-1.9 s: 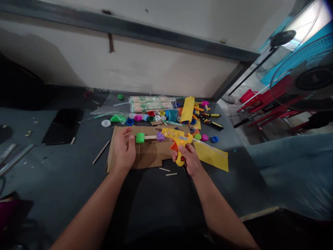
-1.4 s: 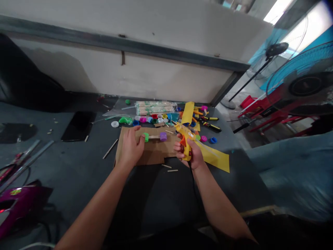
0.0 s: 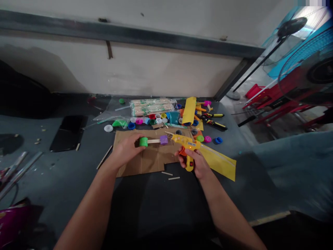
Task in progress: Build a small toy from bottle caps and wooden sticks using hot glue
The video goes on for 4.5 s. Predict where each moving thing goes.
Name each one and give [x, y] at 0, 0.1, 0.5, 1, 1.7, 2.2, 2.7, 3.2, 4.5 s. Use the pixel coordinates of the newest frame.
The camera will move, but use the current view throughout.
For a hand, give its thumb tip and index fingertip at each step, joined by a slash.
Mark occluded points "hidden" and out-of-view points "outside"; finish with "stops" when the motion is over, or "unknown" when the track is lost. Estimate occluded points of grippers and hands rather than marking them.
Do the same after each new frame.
yellow hot glue gun: [188, 147] [187, 146] [184, 147] [168, 148] [167, 146] [167, 146] [167, 147] [169, 148] [225, 162]
right hand: [185, 150]/[180, 150] [184, 150]/[180, 151] [180, 151]/[176, 152] [160, 153]/[161, 160] [161, 151]/[163, 161] [161, 151]/[163, 162] [161, 152]/[164, 163] [163, 150]/[162, 157] [223, 169]/[223, 167]

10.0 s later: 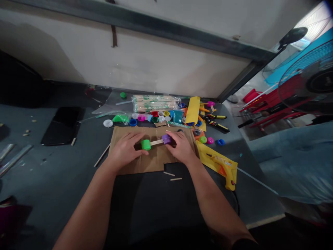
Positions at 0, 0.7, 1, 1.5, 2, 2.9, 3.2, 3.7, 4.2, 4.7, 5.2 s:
left hand: [148, 151]/[147, 134] [146, 145]/[146, 136] [146, 146]/[147, 135] [146, 143]/[147, 133] [114, 125]/[111, 114] [176, 167]/[166, 142] [163, 156]/[155, 130] [142, 162]/[145, 166] [157, 167]/[154, 180] [100, 156]/[100, 155] [97, 156]/[98, 157]
right hand: [168, 144]/[165, 132] [167, 144]/[165, 134] [167, 144]/[165, 134] [168, 142]/[166, 132] [205, 132]/[207, 119] [177, 162]/[164, 132] [174, 173]/[159, 135] [177, 172]/[175, 172] [175, 176]/[174, 175] [177, 175]/[176, 176] [176, 171]/[177, 172]

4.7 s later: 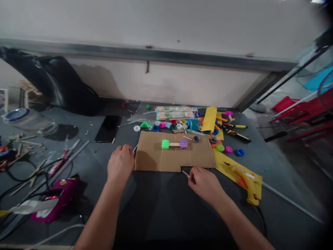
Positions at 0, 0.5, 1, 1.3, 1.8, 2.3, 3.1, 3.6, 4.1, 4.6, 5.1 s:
brown cardboard sheet: [173, 153] [173, 153] [173, 153] [173, 153] [173, 153] [173, 153] [169, 162] [166, 171] [168, 157] [168, 149] [168, 149]
long wooden stick: [135, 148] [135, 148] [138, 146] [135, 148] [130, 150] [137, 140] [135, 136] stops
left hand: [132, 152]/[131, 152] [129, 152]/[129, 154] [137, 152]/[136, 152] [133, 152]/[132, 153] [130, 150]/[129, 154] [134, 141]/[133, 139] [134, 155]/[133, 153] [130, 160]/[128, 160] [133, 147]/[132, 146] [134, 145]/[131, 141] [168, 152]/[170, 145]
right hand: [194, 177]/[193, 178] [192, 174]/[194, 175] [188, 153]/[188, 141] [189, 155]/[190, 142] [191, 155]/[192, 142] [194, 157]/[194, 147] [205, 166]/[209, 164] [205, 177]/[208, 178] [203, 162]/[207, 163] [198, 167]/[202, 166] [193, 178]/[192, 177]

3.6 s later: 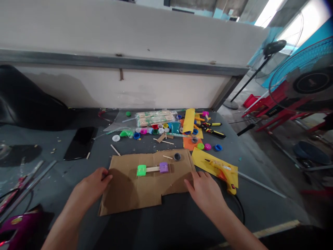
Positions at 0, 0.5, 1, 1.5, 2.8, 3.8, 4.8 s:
brown cardboard sheet: [149, 181] [150, 165] [149, 157] stops
pair of short wooden sticks: [176, 181] [176, 181] [176, 181] [172, 180] [157, 160] [160, 164] [158, 166]
left hand: [110, 174]/[108, 176] [113, 160]/[111, 158] [113, 158]/[110, 154] [148, 160]/[151, 152] [156, 163]/[158, 161] [161, 166]/[162, 164] [161, 166]/[163, 171]
right hand: [188, 179]/[192, 178] [185, 163]/[190, 164] [181, 169]/[185, 168] [178, 182]/[177, 180] [158, 163]/[157, 165] [159, 160]/[161, 161] [158, 162]/[161, 164]

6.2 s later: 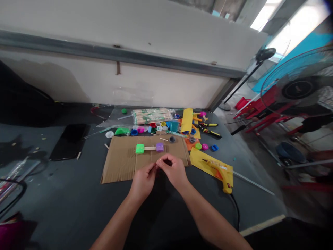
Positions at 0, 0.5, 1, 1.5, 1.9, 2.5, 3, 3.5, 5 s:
yellow hot glue gun: [222, 172] [222, 172] [222, 172] [222, 172] [222, 172] [226, 172] [217, 166] [199, 154] [194, 164]
pair of short wooden sticks: [157, 164] [156, 162] [136, 150] [115, 142] [120, 146] [119, 147] [162, 162] [166, 165] [169, 167]
left hand: [157, 166]/[159, 174] [157, 164]/[159, 168] [138, 154]/[140, 153] [122, 145]/[124, 144] [126, 148]/[125, 147] [124, 149]/[124, 147] [166, 166]/[166, 170] [167, 168]/[168, 173] [165, 168]/[165, 172]
right hand: [158, 161]/[158, 164] [222, 169]/[220, 167] [224, 171]/[225, 171] [229, 173]/[232, 177] [226, 180]/[231, 186] [225, 178]/[228, 182] [218, 173]/[209, 171] [194, 160]/[185, 155] [175, 165]/[179, 159]

